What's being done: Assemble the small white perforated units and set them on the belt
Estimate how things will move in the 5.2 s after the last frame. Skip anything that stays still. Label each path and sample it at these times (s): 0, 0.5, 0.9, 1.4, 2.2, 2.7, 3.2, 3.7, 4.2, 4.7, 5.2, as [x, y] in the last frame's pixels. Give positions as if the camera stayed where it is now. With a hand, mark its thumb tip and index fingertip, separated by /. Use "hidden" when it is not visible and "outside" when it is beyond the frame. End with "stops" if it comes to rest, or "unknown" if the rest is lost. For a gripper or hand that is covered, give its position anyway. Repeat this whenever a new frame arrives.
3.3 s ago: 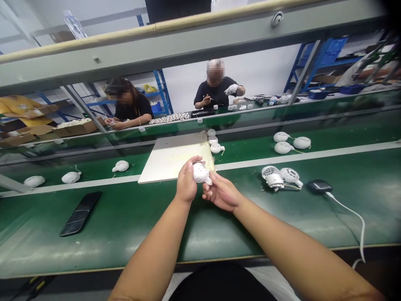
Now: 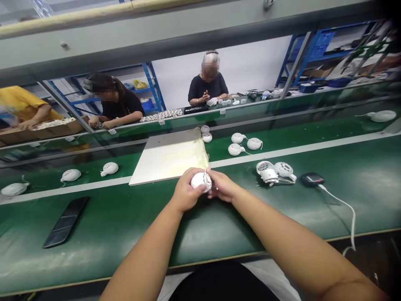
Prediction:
small white perforated unit: [201, 181] [195, 183] [194, 183] [205, 189] [209, 187] [216, 185] [141, 160] [132, 163] stops
small white perforated unit: [236, 150] [236, 150] [236, 150] [236, 150] [236, 150] [236, 150] [236, 150] [236, 146] [247, 154] [234, 174] [226, 175]
left hand: [206, 184]/[206, 174] [191, 170]/[199, 174] [191, 167]/[200, 175] [207, 173]/[210, 183] [219, 198]/[218, 175] [220, 192]/[220, 176] [137, 154]/[129, 157] [221, 152]/[212, 148] [208, 180]/[203, 160] [204, 172]/[215, 176] [210, 173]/[220, 181]
right hand: [205, 171]/[202, 174] [198, 184]/[197, 180] [207, 171]/[205, 172] [208, 172]/[204, 169] [211, 172]/[207, 166] [209, 171]/[208, 169] [215, 162]/[213, 161] [228, 158]/[226, 157] [211, 169]/[205, 171] [221, 163]/[210, 167] [216, 168]/[207, 168]

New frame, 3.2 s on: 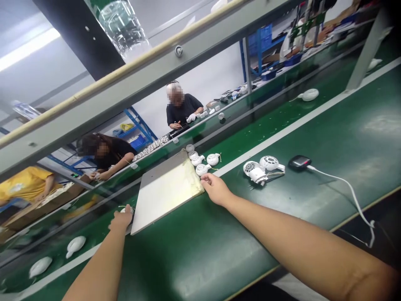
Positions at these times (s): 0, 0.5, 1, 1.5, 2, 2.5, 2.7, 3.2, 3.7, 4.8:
small white perforated unit: [125, 212] [69, 247] stops
small white perforated unit: [202, 170] [201, 169] [186, 197] [191, 216] [195, 216] [187, 203] [190, 203] [190, 213] [194, 215] [185, 213]
left hand: [130, 200]/[124, 205] [207, 167]/[199, 166] [195, 206]/[187, 186] [188, 200]/[201, 199] [194, 199]/[209, 202] [195, 208]/[190, 197] [200, 203]/[195, 206] [205, 205]/[201, 205] [208, 207]/[207, 210] [201, 207]/[199, 216]
right hand: [202, 182]/[201, 180] [214, 172]/[213, 171] [195, 194]/[193, 196] [202, 184]/[196, 191] [201, 190]/[196, 191] [198, 185]/[194, 190] [200, 183]/[198, 189] [198, 195]/[194, 204] [197, 192]/[198, 205] [205, 191]/[194, 187]

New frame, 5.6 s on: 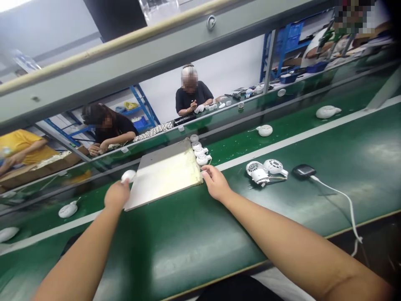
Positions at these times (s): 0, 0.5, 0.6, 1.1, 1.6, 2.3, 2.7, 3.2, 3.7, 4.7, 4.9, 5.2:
small white perforated unit: [128, 176] [98, 198] stops
small white perforated unit: [202, 159] [202, 159] [205, 159] [189, 185] [183, 192] [193, 207] [185, 198] [192, 206] [189, 195] [136, 177] stops
small white perforated unit: [194, 139] [194, 139] [194, 139] [194, 139] [194, 139] [194, 139] [194, 139] [194, 139] [194, 139] [194, 139] [198, 139] [204, 140]
left hand: [131, 181]/[129, 188] [189, 165]/[188, 154] [203, 164]/[203, 152] [183, 173]/[189, 178] [178, 189]/[184, 178] [188, 194]/[205, 197] [183, 191]/[193, 185] [208, 211]/[207, 188] [194, 194]/[192, 181] [198, 135]/[192, 135] [202, 137]/[198, 135] [208, 141]/[202, 137]
right hand: [203, 173]/[201, 169] [209, 168]/[207, 167] [212, 168]/[208, 168] [200, 180]/[193, 177] [192, 195]/[195, 200] [204, 179]/[192, 179] [190, 194]/[189, 181] [200, 180]/[197, 173] [204, 172]/[201, 171] [202, 179]/[199, 180] stops

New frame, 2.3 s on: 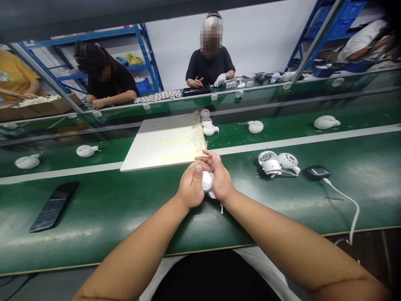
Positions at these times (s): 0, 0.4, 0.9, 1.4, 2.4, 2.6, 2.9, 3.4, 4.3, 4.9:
small white perforated unit: [207, 181] [201, 169] [210, 178] [205, 167] [141, 134] stops
small white perforated unit: [256, 126] [256, 126] [256, 126] [256, 126] [256, 126] [256, 126] [256, 126] [256, 126] [229, 119] [208, 124]
small white perforated unit: [207, 122] [207, 122] [207, 122] [207, 122] [207, 122] [207, 122] [212, 121] [197, 125] [164, 132] [164, 132]
small white perforated unit: [205, 114] [205, 114] [205, 114] [205, 114] [205, 114] [209, 115] [215, 117] hidden hidden hidden
left hand: [200, 166]/[214, 173] [194, 161]/[203, 159] [215, 188]/[216, 166] [201, 169]/[200, 155] [211, 110]/[203, 109] [214, 113]/[209, 111] [220, 119]/[214, 113] unknown
right hand: [217, 156]/[201, 153] [198, 167]/[197, 155] [213, 155]/[208, 148] [217, 148]/[211, 148] [208, 156]/[205, 156] [208, 157]/[205, 156] [207, 157]/[205, 158] stops

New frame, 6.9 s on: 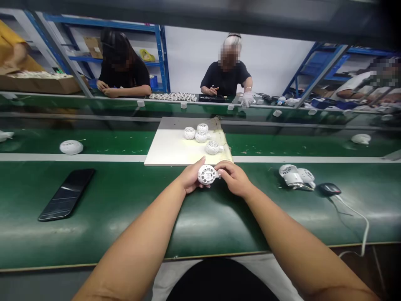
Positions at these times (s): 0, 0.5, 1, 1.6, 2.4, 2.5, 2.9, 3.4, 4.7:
small white perforated unit: [207, 174] [211, 170] [216, 166] [217, 166] [238, 181] [238, 181] [240, 182] [232, 165] hidden
left hand: [206, 158]/[212, 171] [205, 157]/[211, 169] [202, 156]/[211, 167] [198, 153]/[204, 161] [219, 171]/[231, 180] [218, 170]/[231, 180] [224, 169]/[229, 183] [219, 168]/[216, 165] unknown
right hand: [219, 171]/[215, 170] [219, 169]/[213, 171] [215, 178]/[214, 176] [214, 192]/[204, 192] [239, 164]/[219, 159] [239, 164]/[219, 159] [236, 164]/[219, 161] [214, 182]/[220, 156] [233, 155]/[228, 152]

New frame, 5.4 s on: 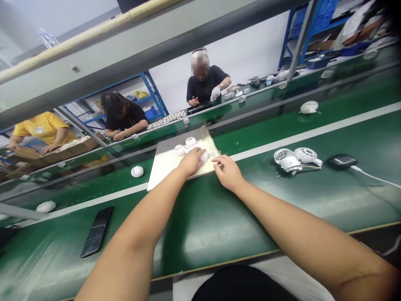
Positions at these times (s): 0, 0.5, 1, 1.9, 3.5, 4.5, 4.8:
small white perforated unit: [203, 156] [195, 179] [190, 190] [205, 195] [131, 173] [123, 178] [123, 178]
small white perforated unit: [180, 150] [180, 150] [180, 150] [180, 150] [180, 150] [182, 165] [191, 179]
left hand: [205, 162]/[206, 151] [183, 174]/[195, 172] [181, 175]/[198, 179] [202, 180]/[212, 189] [145, 160]/[145, 164] [172, 158]/[185, 164] [179, 176]/[191, 171]
right hand: [215, 166]/[210, 162] [202, 180]/[202, 183] [204, 173]/[200, 178] [213, 170]/[202, 170] unknown

